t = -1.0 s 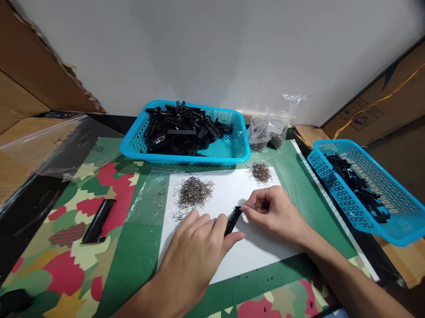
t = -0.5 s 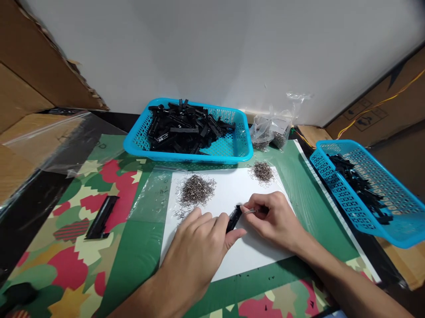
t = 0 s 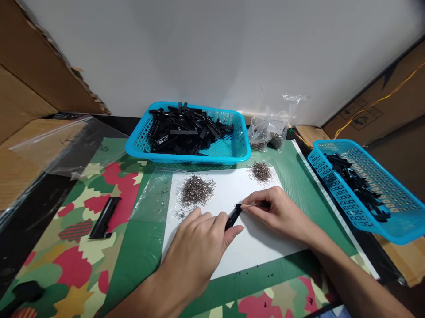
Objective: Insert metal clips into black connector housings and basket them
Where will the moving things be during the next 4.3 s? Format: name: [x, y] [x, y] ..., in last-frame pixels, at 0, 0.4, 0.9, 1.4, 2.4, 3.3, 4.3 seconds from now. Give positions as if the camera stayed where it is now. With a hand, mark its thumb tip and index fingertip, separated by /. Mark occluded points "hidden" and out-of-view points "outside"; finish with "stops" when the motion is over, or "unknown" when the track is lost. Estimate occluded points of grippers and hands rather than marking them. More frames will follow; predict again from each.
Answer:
thin metal pin tool: [248, 204] [247, 205] [247, 206] [247, 213] [247, 213] hidden [256, 188]
right hand: [244, 207]/[239, 211] [244, 202]/[241, 209] [247, 211]/[243, 214] [249, 215]/[246, 219] [248, 217]/[248, 223] [259, 186]/[247, 184] [244, 194]/[248, 204]

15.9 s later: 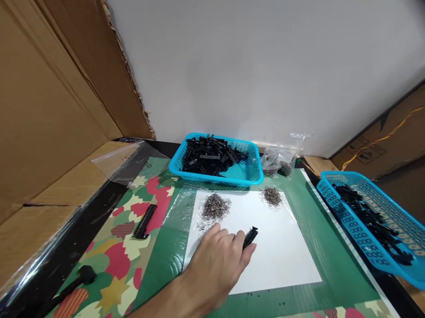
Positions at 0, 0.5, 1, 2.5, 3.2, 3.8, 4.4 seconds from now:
black connector housing: [250, 238] [261, 278] [272, 300] [261, 270] [250, 241] [248, 227] [246, 251]
thin metal pin tool: hidden hidden hidden hidden hidden [278, 190] [264, 219]
left hand: [249, 244]/[242, 253] [259, 286]/[249, 282] [264, 303]/[248, 298] [245, 261]/[244, 280] [246, 243]/[249, 252] [250, 216]/[242, 233] [240, 211]/[238, 227]

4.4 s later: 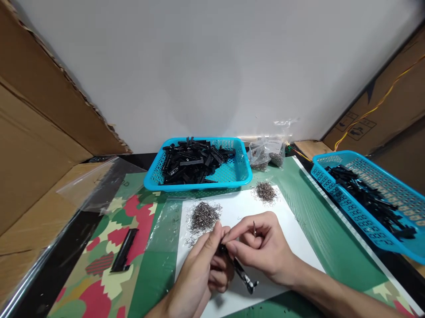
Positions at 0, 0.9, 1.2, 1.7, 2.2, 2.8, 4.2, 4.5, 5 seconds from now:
black connector housing: [239, 269] [234, 258] [233, 261] [235, 258] [236, 251] [235, 226] [244, 234] [241, 236] [246, 236]
thin metal pin tool: [254, 229] [257, 228] hidden hidden hidden hidden [245, 208] [244, 215] hidden
left hand: [226, 225]/[230, 239] [230, 230]/[235, 230] [229, 231]/[236, 235] [231, 230]/[235, 238] [227, 225]/[232, 226] [223, 223]/[223, 225] [235, 242]/[240, 239] [233, 242]/[240, 240] [237, 245]/[242, 242]
right hand: [226, 246]/[222, 246] [233, 234]/[228, 237] [234, 237]/[232, 242] [237, 239]/[249, 254] [241, 240]/[223, 228] [239, 231]/[243, 234] [237, 218]/[241, 228] [238, 223]/[242, 234] [250, 214]/[249, 222]

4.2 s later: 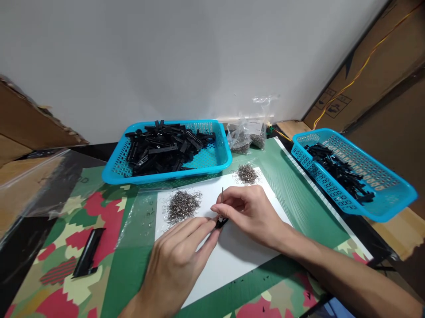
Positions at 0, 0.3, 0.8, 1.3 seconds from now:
left hand: [214, 231]/[218, 227] [211, 231]/[218, 228] [216, 234]/[220, 230] [217, 237]/[216, 239]
right hand: [213, 207]/[218, 216] [214, 212]/[219, 222] [226, 201]/[225, 209] [230, 183]/[230, 191]

